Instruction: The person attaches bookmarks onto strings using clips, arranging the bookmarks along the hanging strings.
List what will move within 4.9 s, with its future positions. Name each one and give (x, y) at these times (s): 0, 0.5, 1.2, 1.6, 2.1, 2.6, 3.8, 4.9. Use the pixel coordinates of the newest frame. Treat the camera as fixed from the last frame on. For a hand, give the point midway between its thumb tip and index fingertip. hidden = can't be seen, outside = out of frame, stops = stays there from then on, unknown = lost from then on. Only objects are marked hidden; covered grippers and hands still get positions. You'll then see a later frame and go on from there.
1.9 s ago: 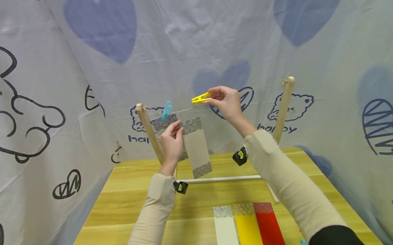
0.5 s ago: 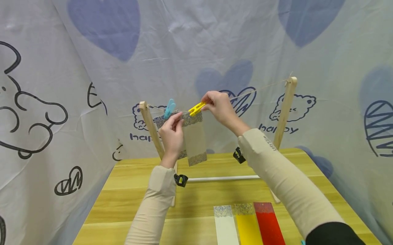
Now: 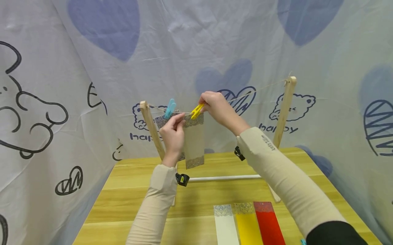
left hand: (184, 117) (183, 117) (181, 119) (180, 123) (183, 130) (187, 137) (204, 168) (215, 191)
right hand: (198, 108) (196, 108) (197, 107) (207, 106) (230, 109) (252, 124) (284, 176) (293, 215)

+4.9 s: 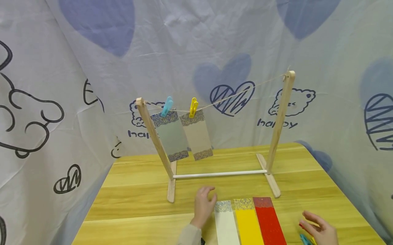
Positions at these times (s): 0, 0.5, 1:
left hand: (214, 188) (220, 195) (222, 206)
right hand: (292, 211) (294, 223) (301, 231)

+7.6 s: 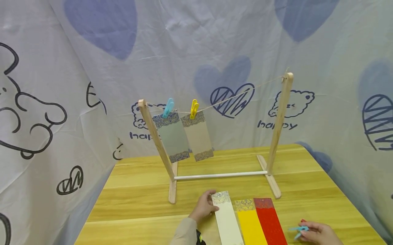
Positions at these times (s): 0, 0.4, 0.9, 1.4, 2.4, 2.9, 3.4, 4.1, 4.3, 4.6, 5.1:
cream white bookmark: (227, 220) (226, 219) (227, 218) (227, 214) (230, 205) (232, 197) (232, 186) (232, 176) (233, 174) (232, 168) (229, 155)
light blue clothespin: (299, 231) (299, 228) (297, 219) (295, 206) (274, 184) (267, 176) (265, 159) (254, 134) (252, 129) (250, 124) (245, 108)
left hand: (215, 196) (214, 194) (213, 191) (214, 183) (219, 172) (221, 166) (221, 156) (220, 148) (221, 146) (220, 140) (216, 129)
right hand: (292, 224) (292, 218) (289, 209) (284, 200) (267, 180) (262, 171) (264, 154) (252, 130) (249, 125) (248, 120) (245, 104)

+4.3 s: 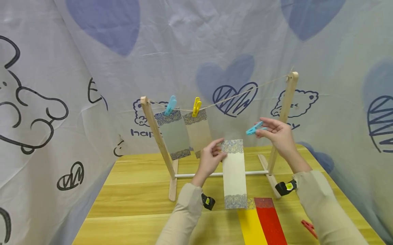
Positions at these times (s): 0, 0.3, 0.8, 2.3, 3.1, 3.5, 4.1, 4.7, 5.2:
cream white bookmark: (234, 174) (233, 167) (231, 154) (224, 137) (221, 135) (220, 135) (219, 133) stops
light blue clothespin: (255, 129) (253, 123) (248, 107) (223, 100) (219, 102) stops
left hand: (223, 145) (221, 139) (218, 128) (209, 119) (207, 116) (207, 116) (207, 117) (208, 125) (208, 133)
right hand: (252, 124) (251, 119) (248, 103) (222, 97) (220, 99) (219, 100) (217, 97) (230, 97) (255, 106)

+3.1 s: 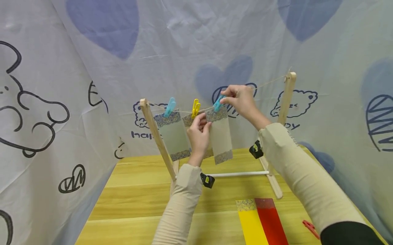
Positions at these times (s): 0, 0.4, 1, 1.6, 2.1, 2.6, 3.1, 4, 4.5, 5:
left hand: (207, 117) (206, 117) (206, 119) (207, 126) (207, 134) (210, 142) (214, 154) (222, 170) (226, 176) (231, 184)
right hand: (218, 100) (218, 101) (216, 98) (228, 98) (254, 106) (272, 123) (282, 146) (295, 175) (299, 193) (301, 208)

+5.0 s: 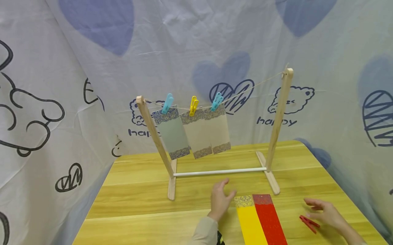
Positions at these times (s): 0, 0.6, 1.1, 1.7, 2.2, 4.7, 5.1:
red clothespin: (309, 223) (309, 223) (307, 223) (305, 223) (306, 224) (301, 211) (304, 211)
left hand: (229, 181) (234, 187) (236, 190) (240, 202) (242, 206) (237, 194) (236, 192)
right hand: (297, 204) (301, 213) unknown

